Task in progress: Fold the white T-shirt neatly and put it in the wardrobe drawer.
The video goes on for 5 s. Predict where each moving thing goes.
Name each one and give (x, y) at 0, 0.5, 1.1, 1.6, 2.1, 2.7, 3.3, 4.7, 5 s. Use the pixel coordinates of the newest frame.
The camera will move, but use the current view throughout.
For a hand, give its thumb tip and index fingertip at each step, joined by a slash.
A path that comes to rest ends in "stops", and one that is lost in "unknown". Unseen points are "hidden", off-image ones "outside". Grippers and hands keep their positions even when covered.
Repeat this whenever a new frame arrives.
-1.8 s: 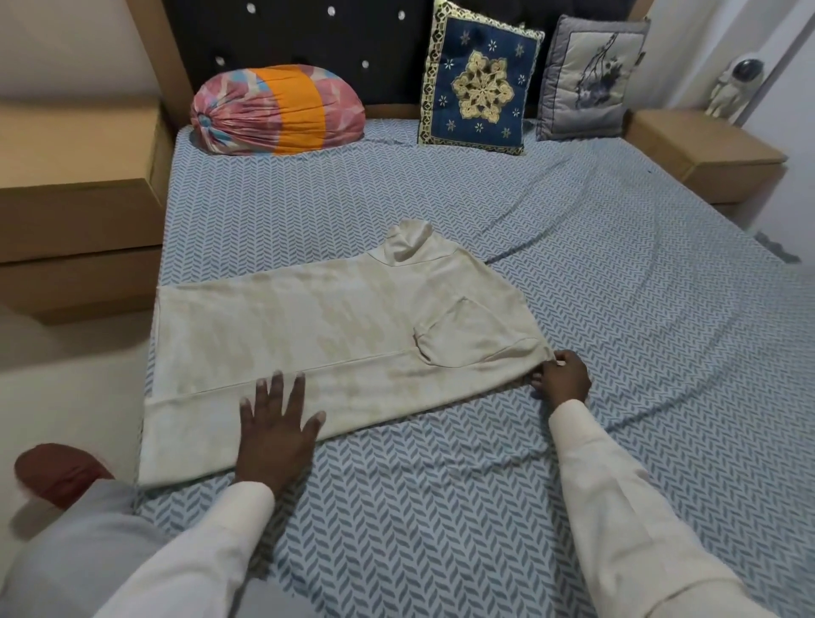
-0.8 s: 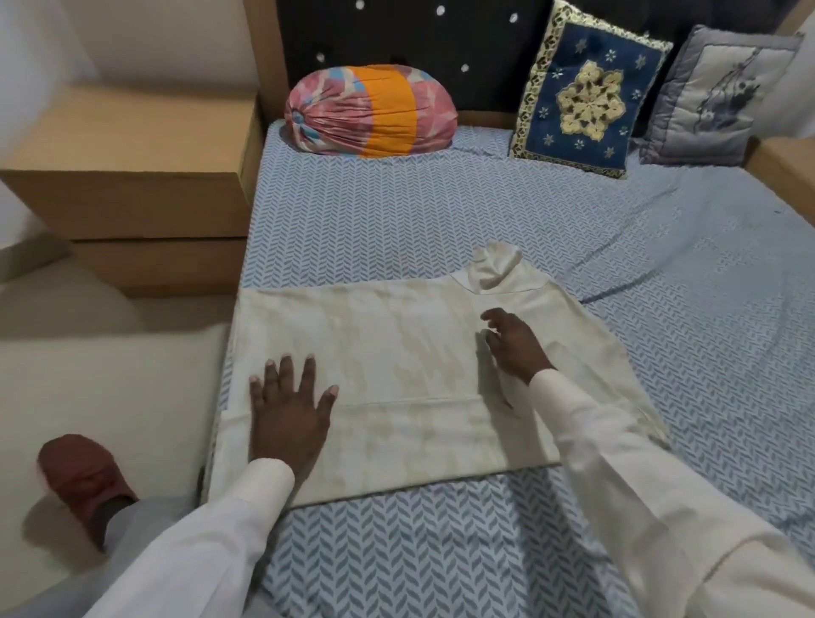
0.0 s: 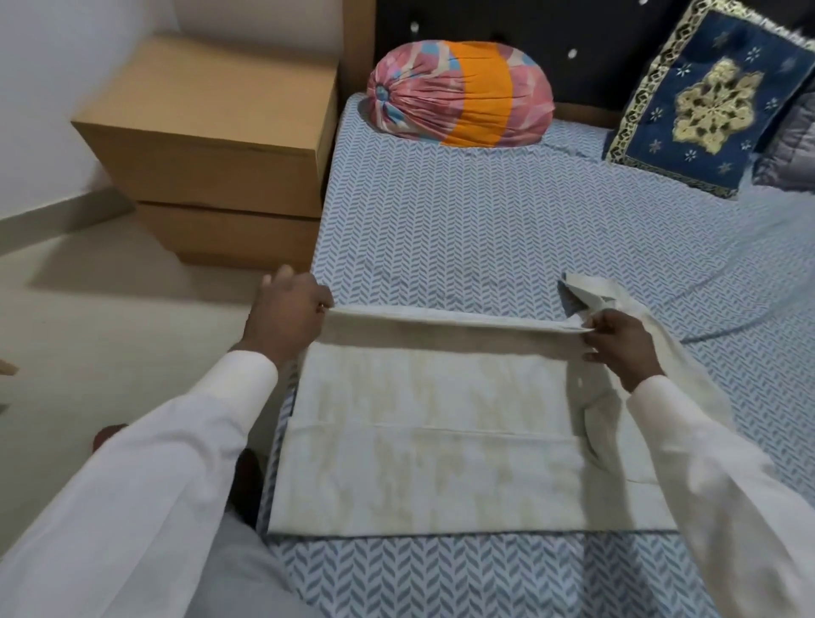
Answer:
white T-shirt: (484, 420) (519, 450) (505, 443) (504, 448) (503, 447) (492, 439) (506, 443) (537, 477) (549, 474)
left hand: (311, 309)/(330, 306) (282, 438)/(305, 423) (490, 468)/(457, 425) (499, 471)/(467, 414) (511, 476)/(478, 406) (413, 410)/(382, 368) (420, 416)/(387, 374) (298, 513)/(286, 528) (311, 507)/(313, 491)
right hand: (586, 343)/(587, 332) (600, 432)/(596, 423) (605, 356)/(635, 335) (727, 404)/(737, 403) (695, 401)/(704, 402) (672, 390)/(686, 379) (772, 455)/(767, 450) (277, 413)/(320, 390) (289, 398)/(321, 369)

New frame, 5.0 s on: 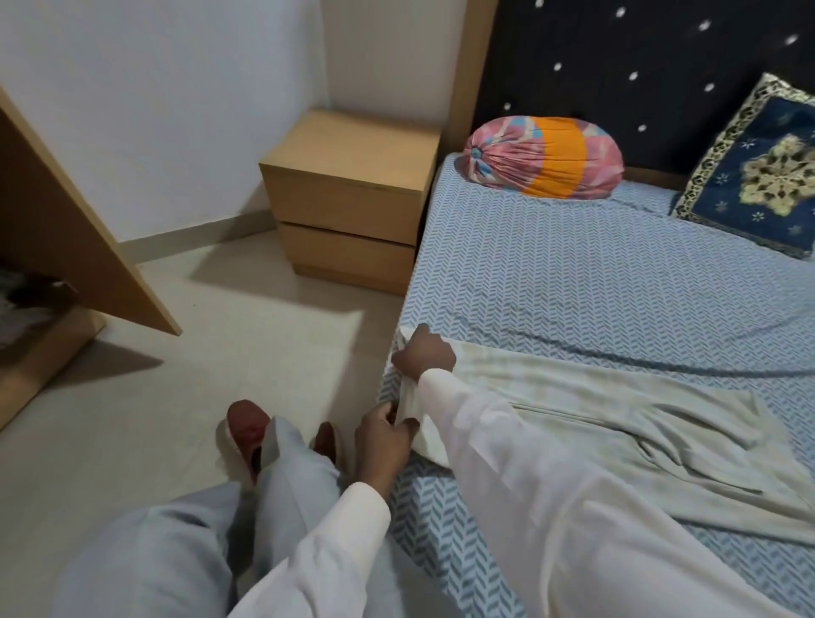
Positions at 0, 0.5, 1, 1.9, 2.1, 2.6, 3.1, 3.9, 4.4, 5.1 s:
white T-shirt: (599, 427) (616, 435) (617, 433) (548, 431) (564, 431) (600, 445) (601, 447) (584, 440) (564, 436) (491, 413)
left hand: (413, 424)/(414, 416) (486, 455)/(481, 443) (457, 443)/(443, 428) (455, 483)/(459, 420) (458, 489)/(479, 439) (498, 502)/(517, 453) (528, 474)/(501, 425) (515, 453)/(506, 464) (521, 466)/(503, 470) (519, 476)/(513, 447)
right hand: (397, 355)/(419, 342) (478, 364)/(489, 348) (436, 380)/(449, 373) (551, 415)/(546, 367) (619, 435)/(610, 386) (688, 464)/(696, 421) (676, 462)/(686, 435) (600, 378)/(607, 371) (520, 363)/(515, 353) (539, 386)/(531, 385)

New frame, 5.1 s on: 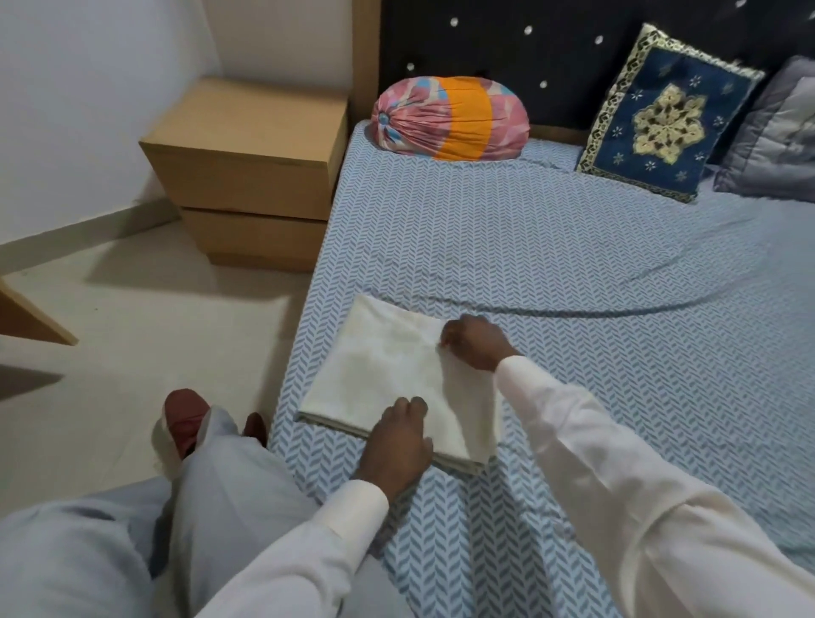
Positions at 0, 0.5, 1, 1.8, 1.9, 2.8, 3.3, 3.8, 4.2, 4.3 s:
white T-shirt: (401, 380) (412, 374) (434, 361) (436, 423) (437, 421) (438, 427) (434, 430) (435, 425) stops
left hand: (427, 437)/(422, 410) (478, 502)/(467, 460) (431, 422)/(426, 403) (381, 364)/(359, 386) (390, 418)/(354, 420) (413, 462)/(402, 401) (377, 440)/(365, 408) (389, 473)/(377, 461) (396, 389)/(372, 348) (394, 394)/(377, 340)
right hand: (448, 348)/(442, 348) (514, 351)/(485, 346) (516, 319)/(507, 304) (499, 381)/(525, 382) (496, 423)/(521, 424) (458, 458)/(464, 431) (495, 442)/(495, 430) (485, 471)/(501, 461) (482, 392)/(495, 377) (483, 394)/(503, 357)

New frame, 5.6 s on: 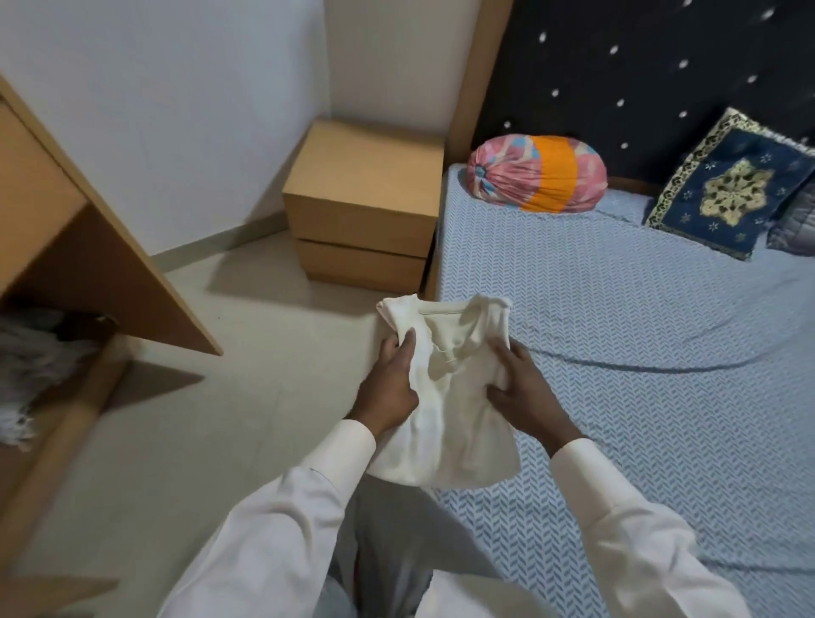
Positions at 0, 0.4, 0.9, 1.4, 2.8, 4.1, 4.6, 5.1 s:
white T-shirt: (446, 392) (329, 292) outside outside outside outside outside outside
left hand: (403, 394)/(413, 332) (296, 345)/(286, 240) outside outside outside outside outside outside
right hand: (492, 394)/(491, 340) (424, 325)/(412, 247) outside outside outside outside outside outside

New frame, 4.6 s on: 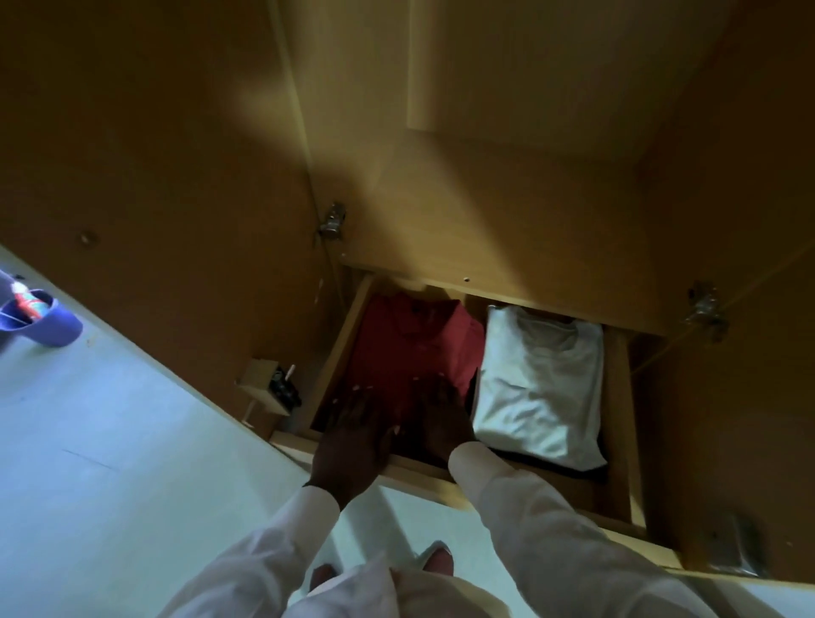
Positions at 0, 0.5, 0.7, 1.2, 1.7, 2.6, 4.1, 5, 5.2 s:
red polo shirt: (410, 363) (404, 350) (403, 330) (403, 330) (403, 330) hidden hidden hidden hidden
wooden wardrobe drawer: (471, 427) (471, 427) (471, 427) (450, 403) (472, 363) (489, 313) (375, 335) stops
wardrobe door with keyhole and sticker: (758, 420) (758, 420) (758, 420) (758, 420) (758, 420) (758, 420) outside (739, 174) (719, 193)
left hand: (391, 425)/(387, 411) (394, 417)/(390, 410) (397, 405)/(397, 407) (426, 455)/(423, 451) (437, 376)/(440, 378) (453, 292)/(458, 291) (602, 391)/(584, 373) (526, 246)/(534, 238) (470, 334)/(480, 318)
right hand: (409, 414)/(418, 373) (416, 386)/(435, 342) (476, 374)/(497, 344) (543, 474)/(544, 477) (544, 408)/(547, 414) (536, 338)/(551, 328) (646, 407)/(636, 377) (558, 258)/(546, 249) (534, 313)/(525, 310)

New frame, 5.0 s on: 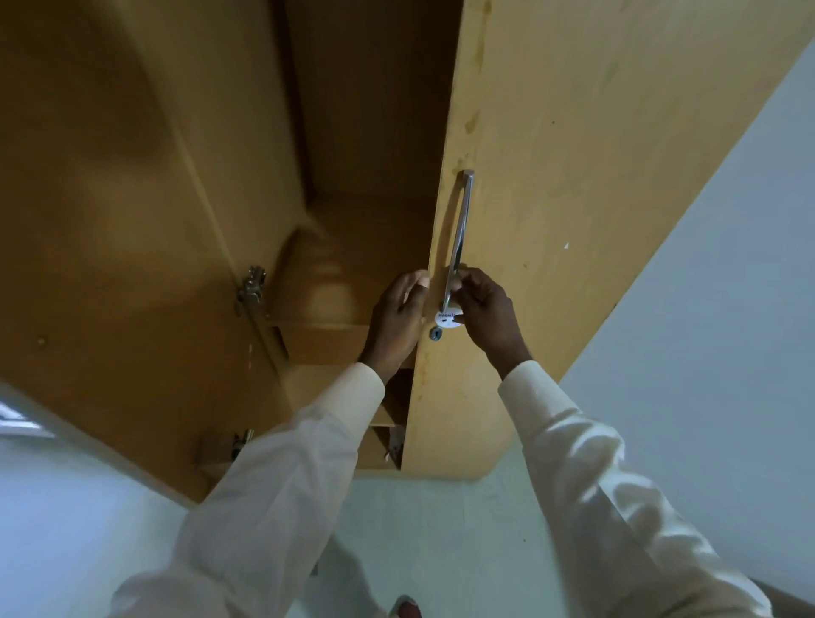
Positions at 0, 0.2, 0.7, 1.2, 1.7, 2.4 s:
plain wardrobe door with metal handle: (121, 268) (121, 268) (161, 298) (250, 266) (305, 207) (298, 202)
left hand: (426, 280)/(433, 273) (390, 364)/(398, 348) (25, 476)/(41, 430) (203, 409)/(221, 388) (374, 309)/(383, 316) (402, 258)/(406, 271)
right hand: (455, 286)/(444, 280) (445, 336)/(437, 335) (213, 512)/(208, 515) (253, 455)/(263, 451) (406, 329)/(419, 333) (450, 267)/(446, 274)

